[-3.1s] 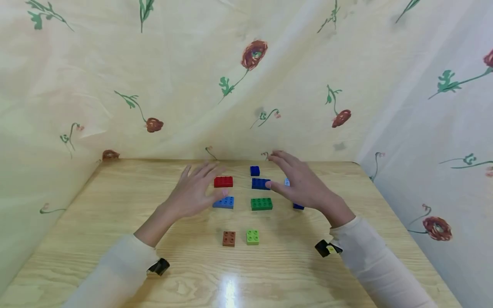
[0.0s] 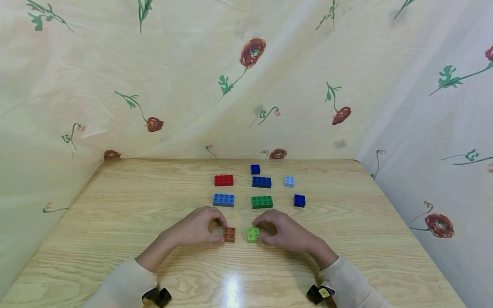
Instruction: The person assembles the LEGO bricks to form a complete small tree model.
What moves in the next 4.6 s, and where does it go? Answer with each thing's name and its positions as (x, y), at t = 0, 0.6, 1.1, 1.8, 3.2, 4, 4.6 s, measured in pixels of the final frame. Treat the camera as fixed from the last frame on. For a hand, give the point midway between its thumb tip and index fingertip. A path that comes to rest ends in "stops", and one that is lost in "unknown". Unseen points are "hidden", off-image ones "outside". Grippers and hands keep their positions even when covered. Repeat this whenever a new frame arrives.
brown square LEGO brick: (230, 234) (232, 234) (237, 230) (238, 230) (240, 234) stops
lime green square LEGO brick: (253, 234) (252, 233) (251, 226) (243, 222) stops
left hand: (234, 235) (237, 234) (241, 232) (242, 230) (246, 224) stops
right hand: (263, 233) (263, 232) (260, 226) (253, 222) stops

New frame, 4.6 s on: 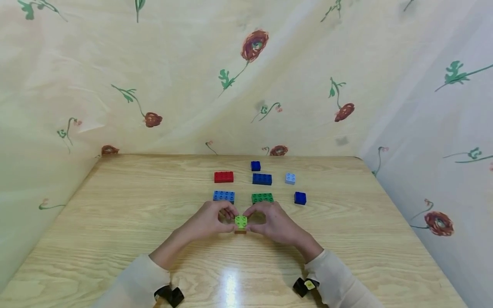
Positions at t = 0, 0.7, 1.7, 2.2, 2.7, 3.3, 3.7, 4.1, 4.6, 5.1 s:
dark blue square LEGO brick: (300, 198) (300, 198) (300, 198) (300, 198) (300, 198) (300, 198) (300, 198) (294, 195) (277, 199) (264, 205)
right hand: (252, 223) (255, 221) (294, 191) (311, 191) (314, 193) (312, 197) (311, 197) (306, 196) (289, 199) (275, 205)

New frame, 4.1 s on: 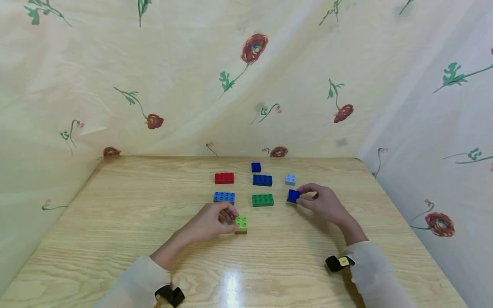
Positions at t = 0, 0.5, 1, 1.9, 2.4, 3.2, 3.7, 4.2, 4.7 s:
dark blue square LEGO brick: (293, 196) (277, 199) (264, 205) (242, 218) stops
right hand: (306, 197) (289, 199) (275, 206) (253, 219) stops

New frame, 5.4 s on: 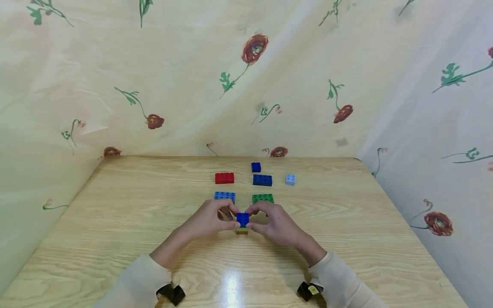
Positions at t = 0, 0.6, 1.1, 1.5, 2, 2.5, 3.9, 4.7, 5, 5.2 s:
brown square LEGO brick: (241, 234) (242, 230) (243, 230) (243, 229) (242, 230) (242, 229) (241, 224) stops
left hand: (247, 221) (248, 213) (238, 194) (235, 192) (236, 196) (237, 197) (236, 198) (240, 205) stops

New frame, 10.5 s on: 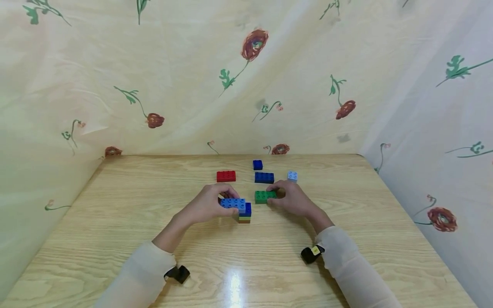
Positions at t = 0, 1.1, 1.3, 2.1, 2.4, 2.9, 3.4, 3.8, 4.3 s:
green long LEGO brick: (265, 197) (262, 200) (259, 203) stops
right hand: (275, 197) (272, 200) (269, 203) (262, 204) stops

